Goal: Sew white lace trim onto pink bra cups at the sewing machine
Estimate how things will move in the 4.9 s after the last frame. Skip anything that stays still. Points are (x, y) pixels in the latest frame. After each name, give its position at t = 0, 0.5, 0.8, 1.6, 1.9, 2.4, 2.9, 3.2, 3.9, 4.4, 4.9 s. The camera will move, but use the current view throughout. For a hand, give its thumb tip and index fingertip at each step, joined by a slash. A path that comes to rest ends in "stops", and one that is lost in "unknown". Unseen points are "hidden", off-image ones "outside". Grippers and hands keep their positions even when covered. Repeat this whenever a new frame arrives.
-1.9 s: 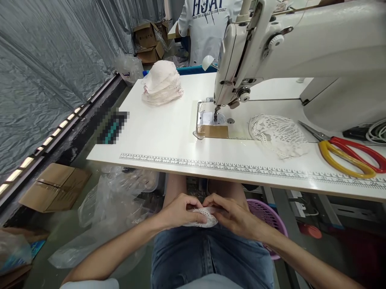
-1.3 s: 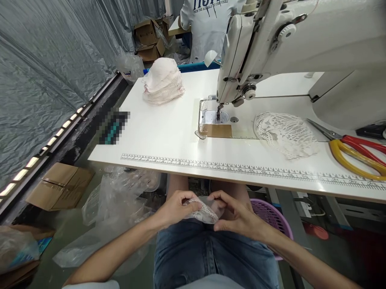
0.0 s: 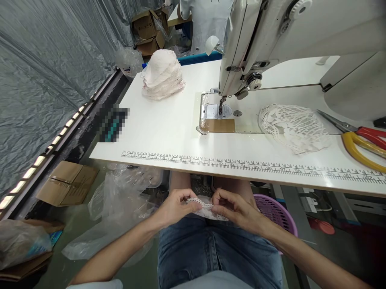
white lace piece with mesh lining: (206, 209) (208, 218) (205, 215) (202, 213) (205, 216) (206, 220) (207, 212) (210, 211) (208, 215) (205, 214) (205, 212)
left hand: (203, 205)/(199, 207) (209, 214)/(207, 215) (208, 216)/(206, 217) (198, 204)/(196, 205) (204, 222)/(204, 215) (205, 224)/(204, 216) (211, 220)/(209, 210) (209, 218)/(207, 206) (213, 225)/(212, 210) (202, 221)/(201, 211) (195, 220)/(191, 217)
right hand: (212, 206)/(218, 210) (213, 213)/(213, 209) (217, 231)/(219, 230) (216, 225)/(220, 226) (218, 226)/(221, 227) (227, 231)/(229, 232) (214, 218)/(219, 219) (216, 214)/(222, 218) (214, 220)/(218, 224) (218, 227)/(222, 227) (224, 226)/(223, 225)

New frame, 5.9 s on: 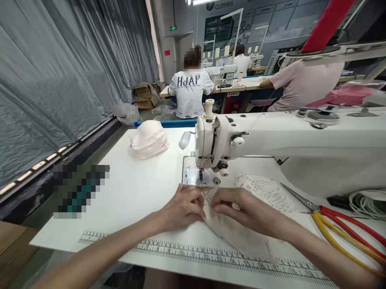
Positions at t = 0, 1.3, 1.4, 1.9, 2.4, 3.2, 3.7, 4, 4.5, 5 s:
white lace piece with mesh lining: (232, 225) (219, 220) (219, 220) (219, 218) (216, 193) (214, 190) (213, 185) (213, 184) (214, 184) (213, 180)
left hand: (206, 219)/(206, 221) (184, 210)/(207, 216) (184, 210)/(206, 216) (184, 210)/(206, 216) (191, 191)/(207, 192) (192, 187)/(207, 186) (198, 191)/(203, 191) (198, 189)/(203, 190) (199, 190)/(204, 190) (199, 190)/(207, 188)
right hand: (216, 211)/(216, 217) (202, 190)/(203, 198) (202, 190)/(203, 198) (209, 195)/(204, 195) (214, 178)/(210, 177) (212, 177)/(210, 178) (211, 202)/(207, 205) (215, 201)/(209, 205) (215, 202)/(210, 208) (207, 211)/(206, 190)

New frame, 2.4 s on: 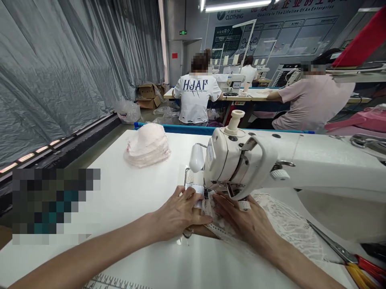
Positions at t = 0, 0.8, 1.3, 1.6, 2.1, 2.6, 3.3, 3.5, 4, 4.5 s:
white lace piece with mesh lining: (224, 222) (222, 218) (223, 212) (222, 211) (223, 210) (223, 206) (220, 203) (220, 203) (221, 200) (210, 228)
left hand: (194, 215)/(214, 219) (195, 209)/(213, 211) (202, 217)/(208, 218) (203, 215)/(209, 217) (204, 217)/(211, 217) (205, 216)/(214, 215) (197, 203)/(210, 204) (196, 203)/(208, 204) (191, 198)/(204, 197) (204, 247)/(209, 214)
right hand: (224, 203)/(217, 199) (220, 200)/(217, 199) (220, 238)/(214, 239) (224, 236)/(216, 238) (225, 238)/(217, 243) (217, 255)/(213, 218) (215, 246)/(212, 217) (215, 252)/(213, 222) (213, 236)/(211, 212) (229, 244)/(220, 248)

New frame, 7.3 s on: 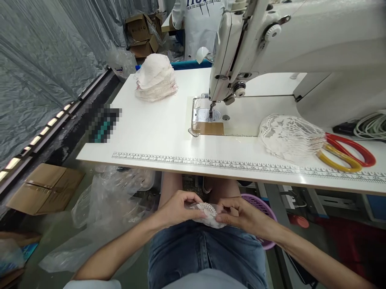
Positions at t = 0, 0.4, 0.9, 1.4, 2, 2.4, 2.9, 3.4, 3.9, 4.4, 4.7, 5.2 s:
white lace piece with mesh lining: (208, 215) (207, 211) (203, 212) (201, 211) (202, 212) (204, 211) (204, 208) (203, 199) (191, 138) (194, 127) (198, 128) (196, 118)
left hand: (208, 216)/(207, 210) (210, 218)/(207, 209) (209, 214)/(206, 210) (208, 213)/(207, 208) (209, 214)/(207, 210) (209, 209)/(208, 212) (200, 205)/(198, 208) (200, 193)/(198, 195) (209, 121)/(205, 122) (208, 114)/(198, 112) (207, 109)/(205, 117) (209, 113)/(205, 119)
right hand: (213, 218)/(220, 223) (208, 207)/(213, 214) (209, 206)/(208, 205) (208, 205)/(211, 209) (207, 204)/(211, 208) (207, 204)/(211, 207) (209, 213)/(209, 215) (202, 194)/(210, 202) (231, 124)/(224, 128) (223, 120)/(210, 124) (221, 123)/(211, 127) (217, 124)/(210, 120)

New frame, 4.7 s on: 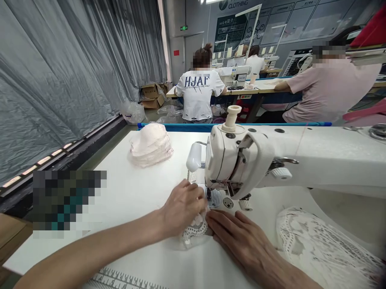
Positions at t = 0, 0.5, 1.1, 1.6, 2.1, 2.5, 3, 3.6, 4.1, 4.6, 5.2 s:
white lace piece with mesh lining: (190, 225) (188, 203) (185, 195) (185, 190) (192, 195) outside hidden outside hidden hidden hidden
left hand: (201, 195)/(200, 203) (205, 197)/(200, 203) (204, 209)/(207, 212) (207, 205)/(207, 209) (200, 183)/(199, 187) (196, 265)/(183, 260) unknown
right hand: (220, 228)/(207, 226) (215, 226)/(206, 211) (218, 229)/(207, 218) (218, 226)/(208, 214) (221, 223)/(210, 218) outside/(202, 253) unknown

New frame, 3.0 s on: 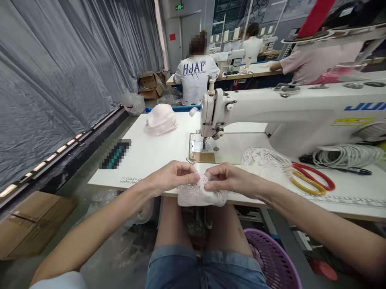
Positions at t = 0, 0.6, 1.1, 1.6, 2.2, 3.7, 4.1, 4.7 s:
white lace piece with mesh lining: (199, 189) (191, 176) (209, 183) (218, 223) (210, 253) hidden hidden (198, 255)
white lace piece with mesh lining: (267, 165) (267, 165) (267, 165) (267, 165) (267, 165) (236, 173) (244, 188) (206, 265)
left hand: (205, 177)/(200, 183) (195, 149)/(190, 154) (199, 164)/(192, 170) (207, 216)/(207, 217) (203, 247)/(204, 249) unknown
right hand: (204, 190)/(213, 192) (209, 178)/(211, 178) (230, 194)/(226, 191) (240, 226)/(237, 227) (233, 267)/(229, 270) (229, 174)/(233, 173) (211, 203)/(212, 185) (195, 218)/(198, 223)

